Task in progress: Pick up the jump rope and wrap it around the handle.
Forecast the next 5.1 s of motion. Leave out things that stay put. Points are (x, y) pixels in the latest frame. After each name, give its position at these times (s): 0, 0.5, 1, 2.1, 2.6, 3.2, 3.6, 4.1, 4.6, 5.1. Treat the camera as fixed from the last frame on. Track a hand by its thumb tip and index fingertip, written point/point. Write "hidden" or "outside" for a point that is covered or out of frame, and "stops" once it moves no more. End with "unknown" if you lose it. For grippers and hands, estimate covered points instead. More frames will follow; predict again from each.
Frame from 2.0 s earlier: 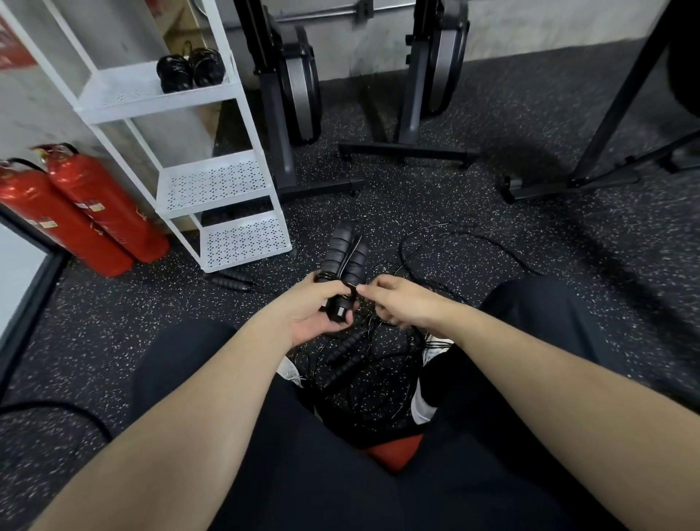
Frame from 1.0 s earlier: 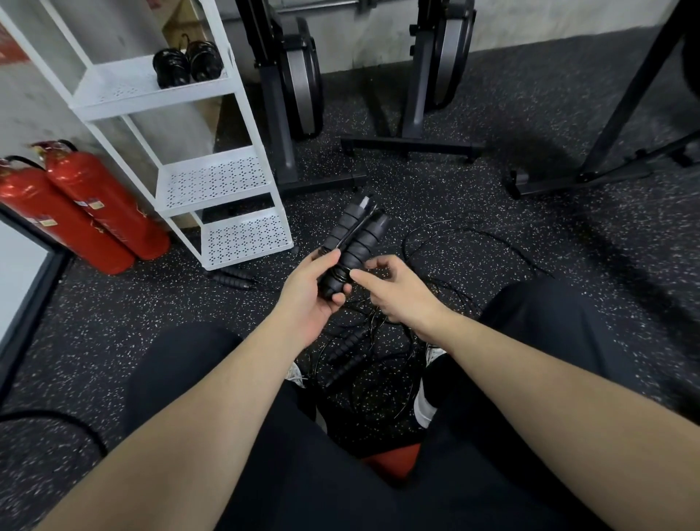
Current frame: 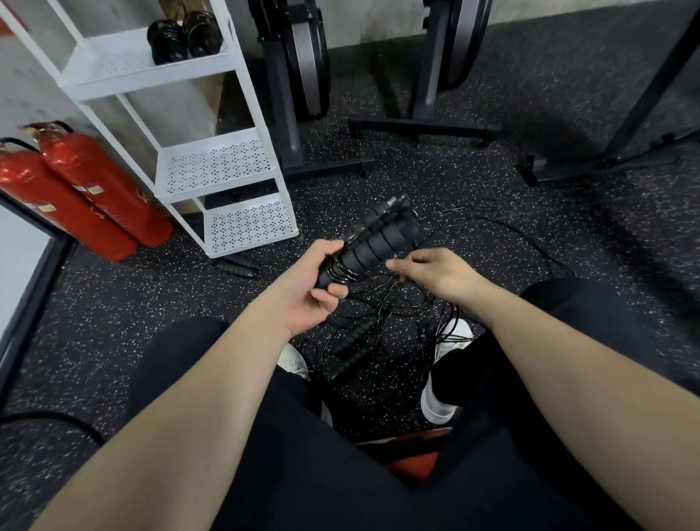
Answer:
black jump rope with foam handles: (369, 245) (395, 295) (382, 320) (360, 278) (365, 267) (344, 255) (327, 244) (335, 249) (371, 289) (378, 327)
left hand: (346, 251)/(351, 261) (378, 289)/(384, 281) (384, 320)/(382, 281) (360, 279)/(352, 262) (361, 266)/(356, 251) (341, 254)/(339, 257) (323, 244)/(337, 261) (326, 249)/(350, 260) (361, 290)/(363, 297) (373, 336)/(378, 313)
right hand: (385, 263)/(400, 283) (390, 272)/(396, 275) (380, 283)/(395, 289) (371, 274)/(370, 297) (370, 270)/(370, 288) (363, 267)/(373, 289) (376, 277)/(371, 299) (384, 272)/(384, 289) (401, 293)/(407, 301) (383, 298)/(402, 301)

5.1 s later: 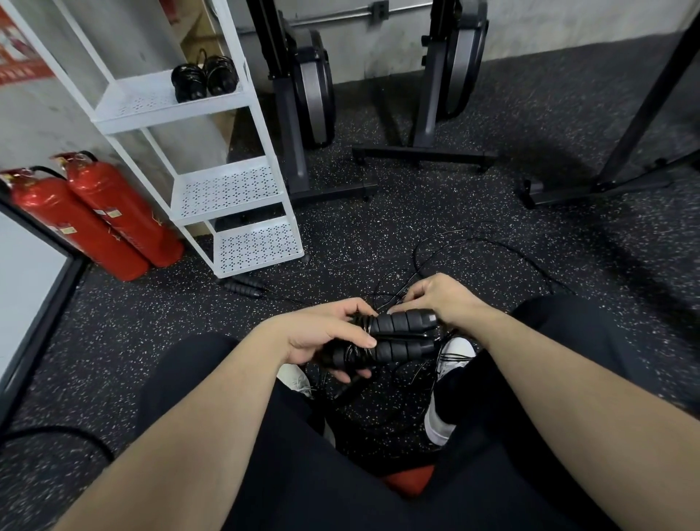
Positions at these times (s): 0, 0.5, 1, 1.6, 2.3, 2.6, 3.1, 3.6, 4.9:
black jump rope with foam handles: (378, 339) (375, 338) (357, 326) (355, 307) (359, 297) (343, 282) (338, 274) (337, 282) (368, 347)
left hand: (373, 347)/(378, 326) (380, 350)/(378, 310) (363, 326)/(358, 308) (364, 309)/(364, 288) (363, 274)/(371, 290) (342, 265)/(356, 273) (332, 258)/(355, 262) (334, 265)/(361, 273) (387, 344)/(384, 312)
right hand: (383, 312)/(402, 316) (381, 307)/(394, 307) (375, 300)/(377, 306) (369, 298)/(371, 313) (368, 289)/(379, 312) (381, 281)/(387, 307) (392, 273)/(394, 303) (395, 282)/(423, 297) (381, 310)/(386, 310)

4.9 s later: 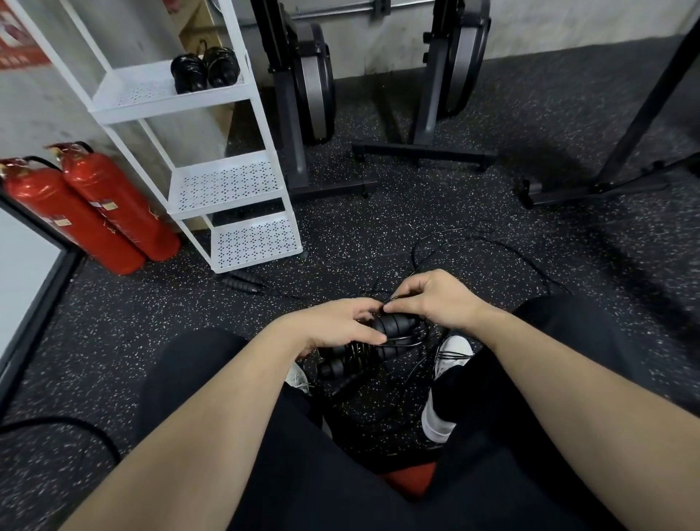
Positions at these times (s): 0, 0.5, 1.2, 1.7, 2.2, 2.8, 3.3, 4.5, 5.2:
black jump rope with foam handles: (370, 345) (363, 333) (364, 320) (365, 310) (369, 312) (345, 292) (336, 286) (368, 365) (362, 332)
left hand: (389, 342)/(385, 309) (374, 321)/(381, 297) (370, 298)/(372, 279) (365, 290)/(375, 281) (376, 278)/(383, 297) (346, 263)/(360, 278) (338, 254)/(367, 270) (407, 357)/(392, 322) (374, 294)/(357, 294)
right hand: (383, 307)/(389, 307) (382, 300)/(382, 285) (376, 285)/(381, 312) (380, 273)/(395, 307) (379, 277)/(399, 311) (395, 271)/(398, 301) (401, 277)/(410, 302) (384, 324)/(395, 317) (380, 282)/(381, 275)

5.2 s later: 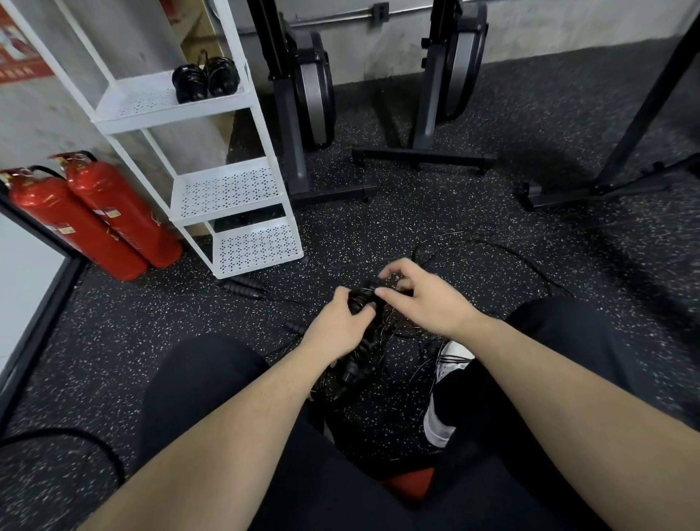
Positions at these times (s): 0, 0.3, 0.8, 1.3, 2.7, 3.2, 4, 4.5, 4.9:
black jump rope with foam handles: (361, 337) (360, 326) (357, 314) (339, 295) (370, 367) (366, 365) (362, 338) (354, 322) (342, 299)
left hand: (373, 299)/(356, 299) (359, 288)/(348, 288) (382, 301)/(363, 291) (333, 255)/(359, 280) (398, 338)/(402, 342) (403, 347)/(386, 309) (374, 289)/(363, 296) (350, 272)/(348, 284) (321, 258)/(326, 267)
right hand: (379, 287)/(379, 280) (381, 286)/(383, 311) (384, 293)/(394, 313) (394, 278)/(402, 302) (389, 318)/(397, 314) (384, 315)/(396, 311) (386, 294)/(383, 294) (368, 296)/(357, 287) (407, 270)/(394, 263)

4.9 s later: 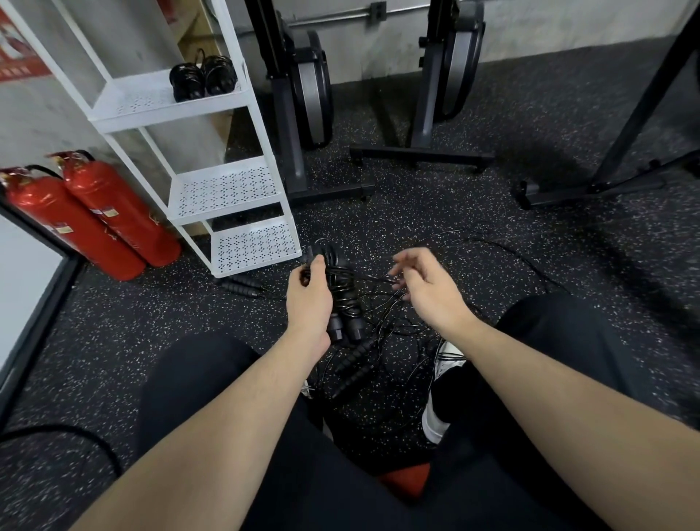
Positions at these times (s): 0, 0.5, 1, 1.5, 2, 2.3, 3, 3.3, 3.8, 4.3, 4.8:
black jump rope with foam handles: (340, 296) (340, 296) (342, 293) (359, 296) (363, 303) (361, 304) (364, 308) (359, 311) (356, 321) stops
left hand: (319, 255)/(323, 264) (310, 260)/(310, 267) (316, 263)/(318, 272) (342, 258)/(341, 261) (353, 270)/(348, 261) (352, 269)/(350, 259) (358, 274)/(359, 261) (360, 276)/(362, 264) (363, 283)/(367, 275) (362, 289)/(364, 280) (369, 294)/(371, 285)
right hand: (404, 267)/(391, 260) (351, 288)/(359, 243) (335, 299)/(367, 238) (405, 240)/(392, 247) (372, 261)/(382, 253) (370, 271)/(376, 262) (372, 279)/(377, 272) (372, 282)/(376, 276) (371, 292)/(382, 280) (373, 298)/(379, 287) (377, 304)/(388, 291)

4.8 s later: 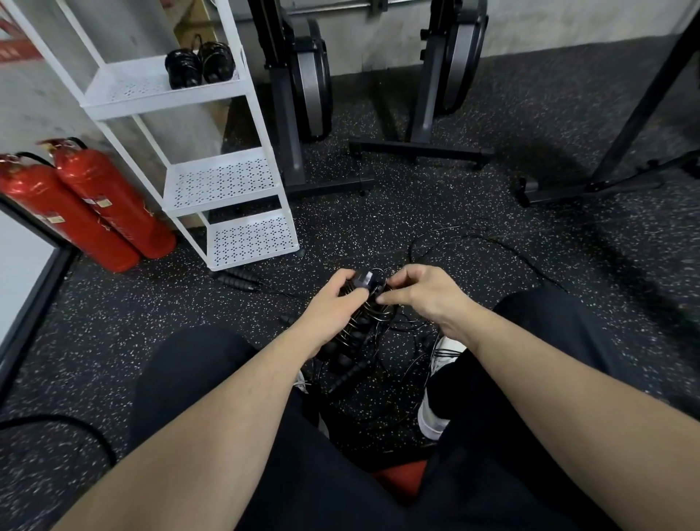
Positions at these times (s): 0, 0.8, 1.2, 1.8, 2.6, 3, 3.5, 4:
black jump rope with foam handles: (355, 321) (349, 321) (347, 329) (349, 323) (350, 323) (347, 317) (351, 318) (346, 333)
left hand: (368, 290)/(370, 280) (357, 285)/(363, 283) (360, 289)/(365, 291) (355, 281)/(362, 281) (355, 282)/(362, 293) (354, 262)/(350, 274) (373, 274)/(361, 278) (383, 305)/(367, 295)
right hand: (377, 300)/(388, 287) (368, 298)/(377, 290) (366, 299)/(376, 290) (367, 286)/(365, 276) (365, 289)/(381, 285) (366, 276)/(372, 259) (373, 282)/(380, 291) (375, 292)/(372, 278)

